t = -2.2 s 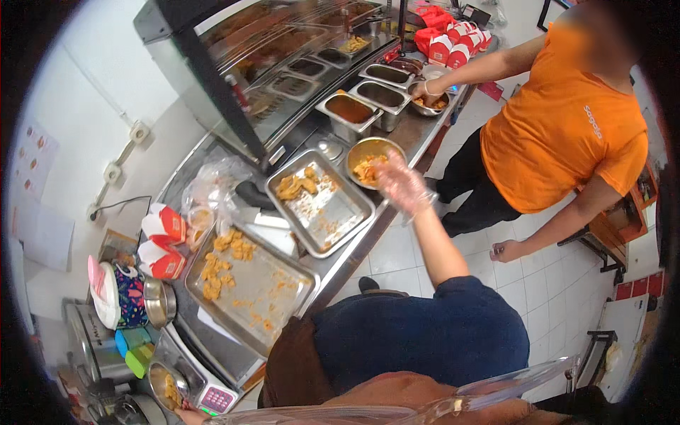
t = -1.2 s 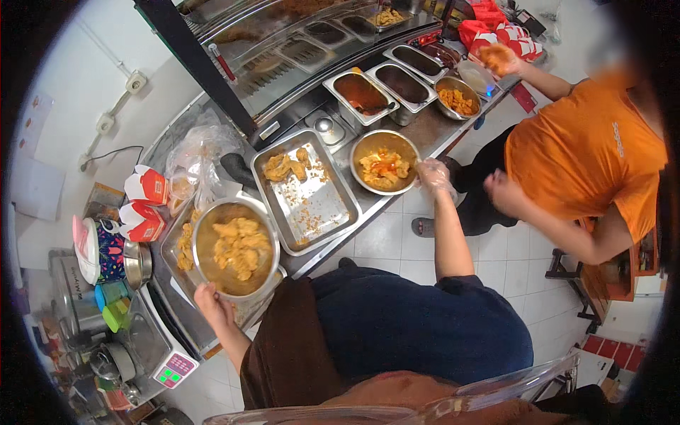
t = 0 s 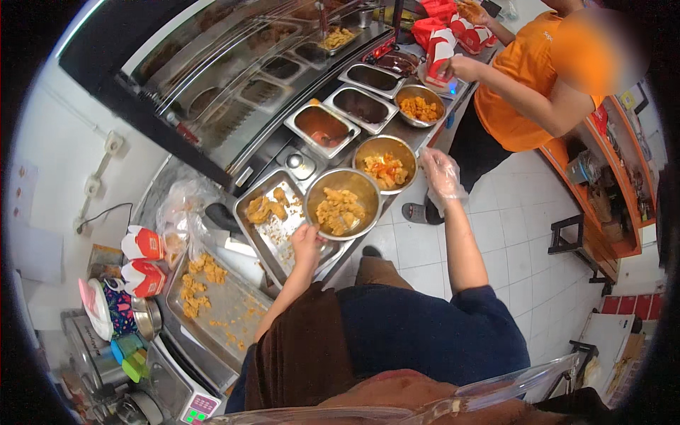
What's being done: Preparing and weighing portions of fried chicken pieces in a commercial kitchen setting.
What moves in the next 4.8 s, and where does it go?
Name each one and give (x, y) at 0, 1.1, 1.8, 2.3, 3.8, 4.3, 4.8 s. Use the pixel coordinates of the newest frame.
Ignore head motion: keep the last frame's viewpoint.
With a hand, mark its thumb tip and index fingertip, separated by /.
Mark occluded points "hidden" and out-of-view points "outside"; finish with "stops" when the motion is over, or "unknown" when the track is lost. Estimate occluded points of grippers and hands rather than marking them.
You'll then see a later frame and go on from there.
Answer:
steel bowl of fried chicken pieces: (343, 204) (294, 156) (335, 89) (343, 85) (312, 95) (314, 93) (316, 90)
metal sauce spoon: hidden (371, 85) (392, 73) (369, 76) (368, 87) (379, 90) (388, 93)
left hand: (315, 224)/(319, 227) (272, 195)/(271, 186) (307, 96)/(310, 102) (314, 97)/(315, 102) (291, 118)/(296, 124) (293, 116)/(298, 121) (294, 112)/(299, 118)
right hand: (427, 152)/(424, 155) (383, 75)/(381, 82) (425, 77)/(418, 78) (416, 99)/(408, 88) (375, 80)/(376, 87) (412, 94)/(406, 95) (418, 102)/(412, 101)

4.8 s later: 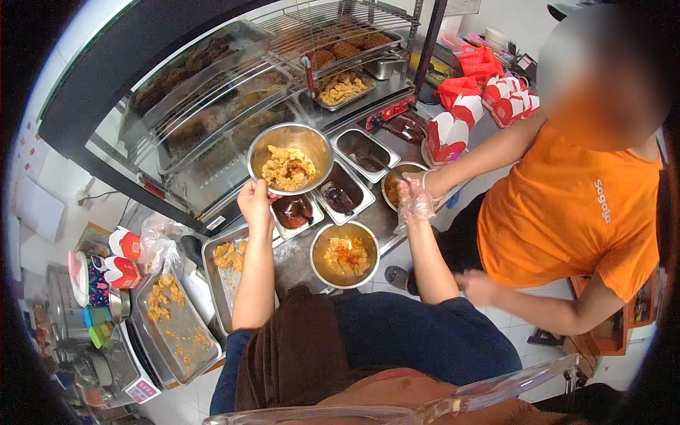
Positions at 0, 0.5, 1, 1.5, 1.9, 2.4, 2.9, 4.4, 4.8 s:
steel bowl of fried chicken pieces: (290, 158) (317, 155) (309, 163) (294, 171) (278, 183) (262, 272) (282, 282) (299, 267) (299, 267)
metal sauce spoon: (381, 164) (339, 149) (324, 174) (310, 190) (332, 173) (373, 162) hidden hidden hidden
left hand: (263, 179)/(265, 187) (287, 165)/(285, 177) (275, 180)/(276, 189) (262, 190)/(265, 197) (248, 207)/(248, 213) (238, 298)/(237, 302) (262, 306)/(261, 312) (171, 241)/(156, 226) (158, 234)/(154, 230)
right hand: (412, 180)/(407, 177) (382, 177)/(379, 172) (372, 221)/(361, 208) (365, 221)/(357, 211) (377, 199)/(370, 195) (408, 169)/(405, 167) (384, 236)/(389, 236) (384, 331)/(392, 319) (395, 339)/(400, 329)

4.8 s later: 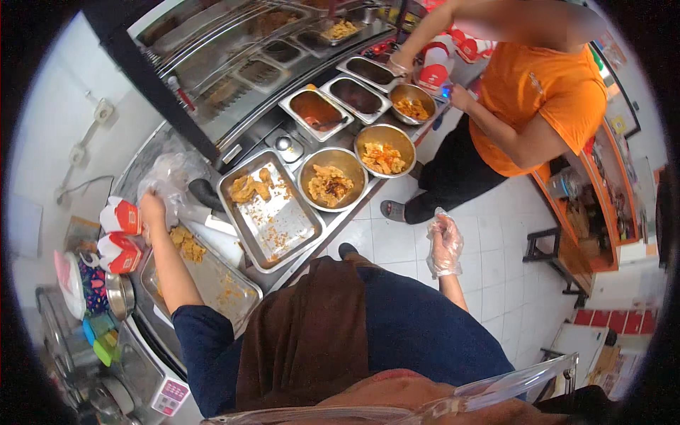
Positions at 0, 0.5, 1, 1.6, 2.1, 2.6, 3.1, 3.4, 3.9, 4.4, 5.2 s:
clear plastic glove: hidden (152, 200) (126, 192) (264, 205) (307, 215) (308, 193) (313, 192) (311, 188) (308, 192) (310, 178) (382, 176)
left hand: (157, 195)/(151, 192) (146, 196)/(141, 194) (117, 197)/(118, 193) (218, 195)/(215, 190) (304, 216)/(301, 209) (308, 213)/(301, 210) (314, 210)/(310, 203) (309, 203)/(308, 200) (279, 197)/(280, 195) (336, 213)/(335, 208) (397, 237)/(393, 233)
right hand: (436, 228)/(439, 217) (428, 205)/(428, 195) (417, 187)/(418, 178) (300, 191)/(299, 189) (309, 207)/(313, 204) (323, 201)/(330, 195) (326, 198)/(326, 181) (330, 196)/(331, 179) (336, 183)/(339, 168) (339, 191)/(330, 185) (402, 145)/(369, 128)

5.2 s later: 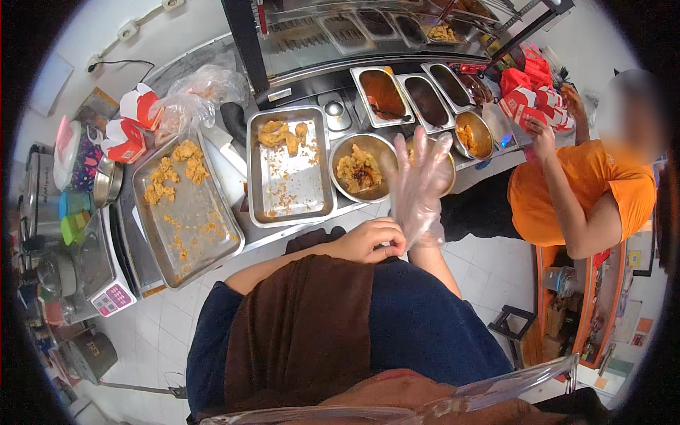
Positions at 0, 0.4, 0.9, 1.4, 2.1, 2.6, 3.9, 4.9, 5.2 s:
left hand: (400, 255)/(399, 250) (336, 182)/(329, 176) (337, 185)/(331, 175) stops
right hand: (451, 172)/(426, 139) (346, 179)/(354, 159) (346, 180)/(349, 159) (365, 183)/(352, 161) (348, 185)/(350, 156) (350, 178)/(349, 158) (358, 180)/(349, 153) (358, 179)/(352, 154) (369, 165)/(360, 153)

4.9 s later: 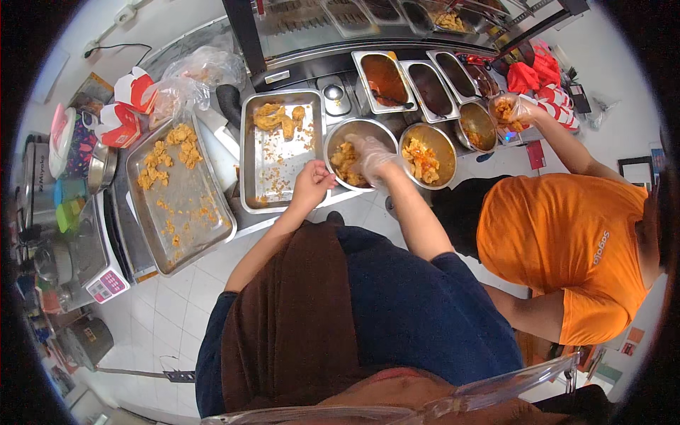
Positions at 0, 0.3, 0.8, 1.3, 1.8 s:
right hand: (356, 166)/(349, 140) (368, 152)/(358, 138) (355, 162)/(351, 144) (356, 171)/(343, 143) (359, 149)/(357, 129)

